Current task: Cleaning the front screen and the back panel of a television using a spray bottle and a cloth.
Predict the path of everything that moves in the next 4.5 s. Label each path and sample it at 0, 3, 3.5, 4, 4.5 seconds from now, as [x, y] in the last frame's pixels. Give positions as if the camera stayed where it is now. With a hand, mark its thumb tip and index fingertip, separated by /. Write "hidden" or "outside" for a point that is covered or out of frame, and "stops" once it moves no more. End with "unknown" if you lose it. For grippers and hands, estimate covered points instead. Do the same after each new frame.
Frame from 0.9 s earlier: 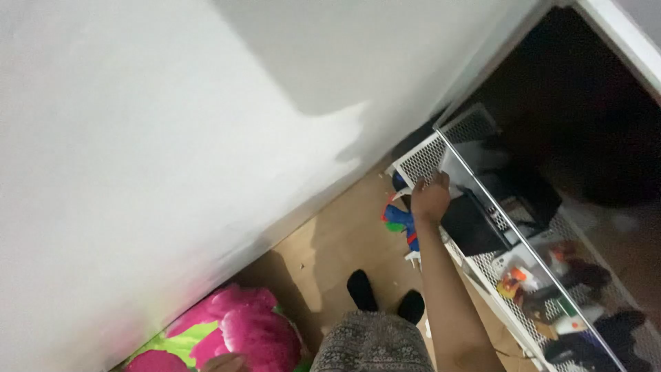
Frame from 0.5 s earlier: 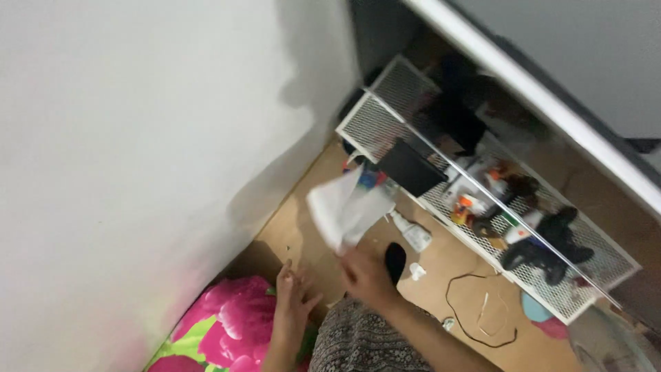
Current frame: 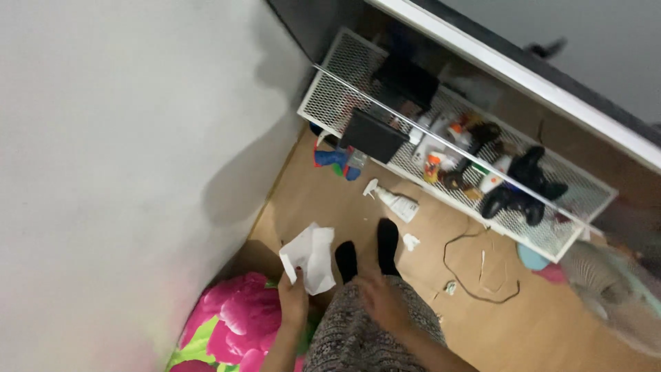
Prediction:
white paper tissue: [310, 257] hidden hidden hidden [268, 259]
pink striped cloth: [553, 274] [483, 270] [553, 334] outside outside
right hand: [364, 298]/[355, 281] [443, 263]/[448, 264] [470, 315]/[473, 322] [446, 364]/[458, 367] [465, 335]/[474, 330]

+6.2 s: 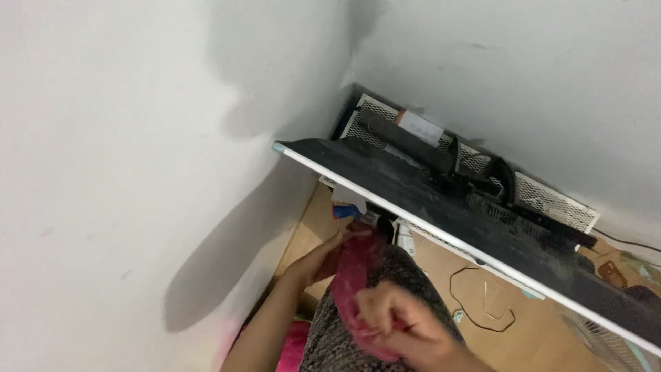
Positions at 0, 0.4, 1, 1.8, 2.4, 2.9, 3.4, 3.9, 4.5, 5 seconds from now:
pink striped cloth: [362, 289] [375, 315] [349, 296] [363, 291] [569, 308] [461, 221] [514, 194] [422, 124] [371, 161] [368, 168]
left hand: [344, 229]/[368, 231] [356, 334]/[361, 300] [276, 370]/[277, 333] [289, 334]/[255, 302] [414, 324]/[400, 325] [426, 216]/[430, 204] [447, 108]/[418, 93] [420, 192]/[373, 158] [416, 171]/[363, 146] [426, 174]/[365, 150]
right hand: [373, 339]/[388, 330] [392, 321]/[416, 316] [421, 250]/[395, 247] [444, 273]/[448, 190] outside [565, 225]/[579, 142] [539, 185]/[526, 188] [437, 133]/[419, 116] [372, 163]/[365, 170] [376, 182]/[366, 179]

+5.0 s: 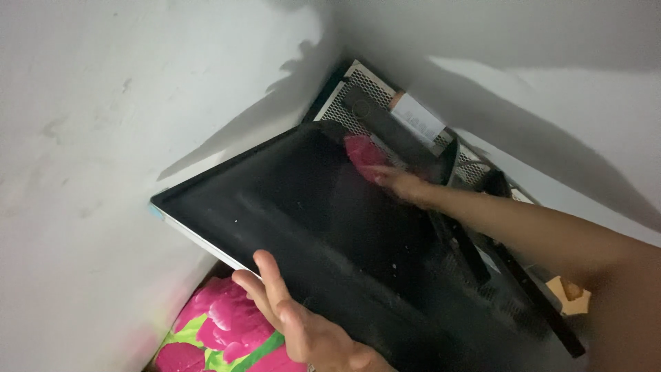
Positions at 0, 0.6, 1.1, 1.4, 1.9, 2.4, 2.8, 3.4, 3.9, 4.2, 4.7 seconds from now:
pink striped cloth: [368, 158] [362, 183] [373, 195] [370, 165] [337, 207] [294, 183] [391, 268] [366, 252] [435, 298] [376, 273] [261, 199]
left hand: [362, 351]/[284, 292] [376, 358]/[294, 297] [368, 357]/[295, 297] [368, 362]/[297, 304] outside/[300, 312] [340, 371]/[269, 324] [344, 369]/[270, 312] [334, 367]/[258, 321] outside/[256, 328] outside/[257, 331] outside/[267, 342]
right hand: [374, 179]/[365, 169] [380, 202]/[359, 192] [396, 192]/[375, 181] [376, 170]/[365, 168] [373, 244]/[347, 227] [342, 220]/[318, 210] [423, 317]/[400, 312] [397, 328]/[370, 289] [471, 362]/[445, 346] [405, 366]/[376, 302] [284, 259]/[249, 220]

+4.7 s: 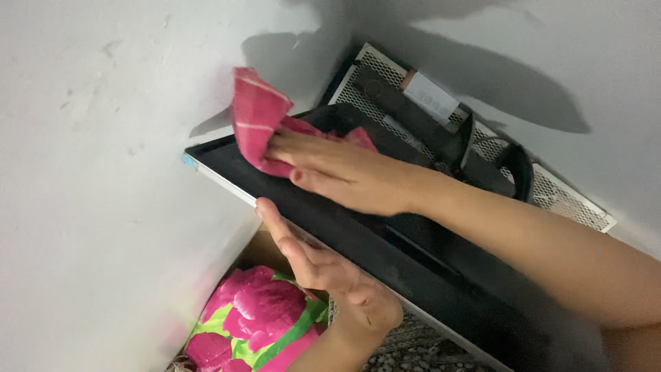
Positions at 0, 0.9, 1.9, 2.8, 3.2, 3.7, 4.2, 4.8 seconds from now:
pink striped cloth: [271, 126] [452, 271] [217, 111] [410, 145] [418, 168] [419, 122] [398, 147] [392, 151]
left hand: [350, 293]/[282, 238] [308, 331]/[241, 275] [308, 343]/[229, 298] [359, 197]/[247, 121] [398, 163]/[288, 28] [336, 251]/[239, 227] [357, 257]/[270, 230] [354, 260]/[273, 228]
right hand: [296, 180]/[261, 154] [529, 347]/[458, 323] [265, 138]/[235, 140] [487, 160]/[479, 73] [439, 180]/[480, 163] [425, 115]/[408, 97] [416, 158]/[404, 152] [406, 163]/[399, 158]

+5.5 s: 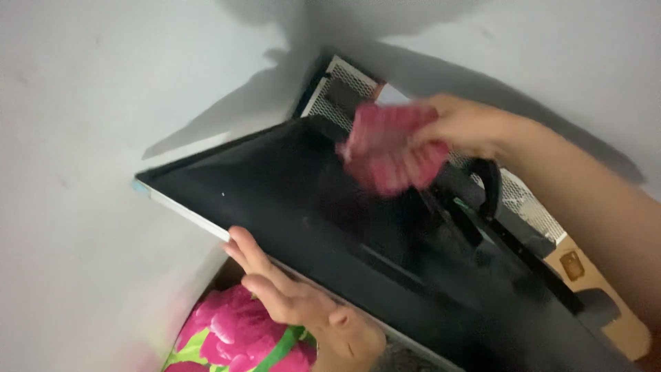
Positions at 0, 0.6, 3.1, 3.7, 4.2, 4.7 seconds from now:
pink striped cloth: [393, 147] [300, 105] [404, 163] [409, 164] [334, 91] [275, 115]
left hand: [333, 313]/[244, 279] [265, 267]/[250, 232] [285, 241]/[235, 220] [285, 258]/[243, 224] [240, 295]/[234, 250] [200, 279]/[143, 255]
right hand: [413, 145]/[393, 126] [322, 119]/[305, 111] [386, 148]/[392, 152] [395, 143]/[402, 147] [358, 102]/[340, 86] [275, 117]/[284, 116]

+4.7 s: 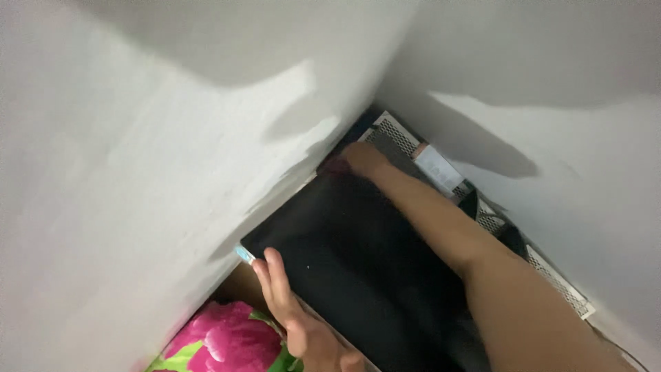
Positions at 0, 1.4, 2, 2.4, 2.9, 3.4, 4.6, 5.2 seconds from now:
pink striped cloth: [337, 165] [336, 204] [295, 240] [403, 339] [380, 254] [379, 191] [446, 316] outside
left hand: [302, 352]/[256, 317] [334, 365]/[267, 328] outside/[258, 342] outside/[266, 364] outside/[287, 359] outside/[289, 334] outside/[263, 344] outside
right hand: [337, 168]/[343, 166] [369, 230]/[329, 200] [329, 271]/[278, 265] outside [415, 285]/[373, 257] [393, 209]/[377, 199] [464, 327]/[440, 307] outside

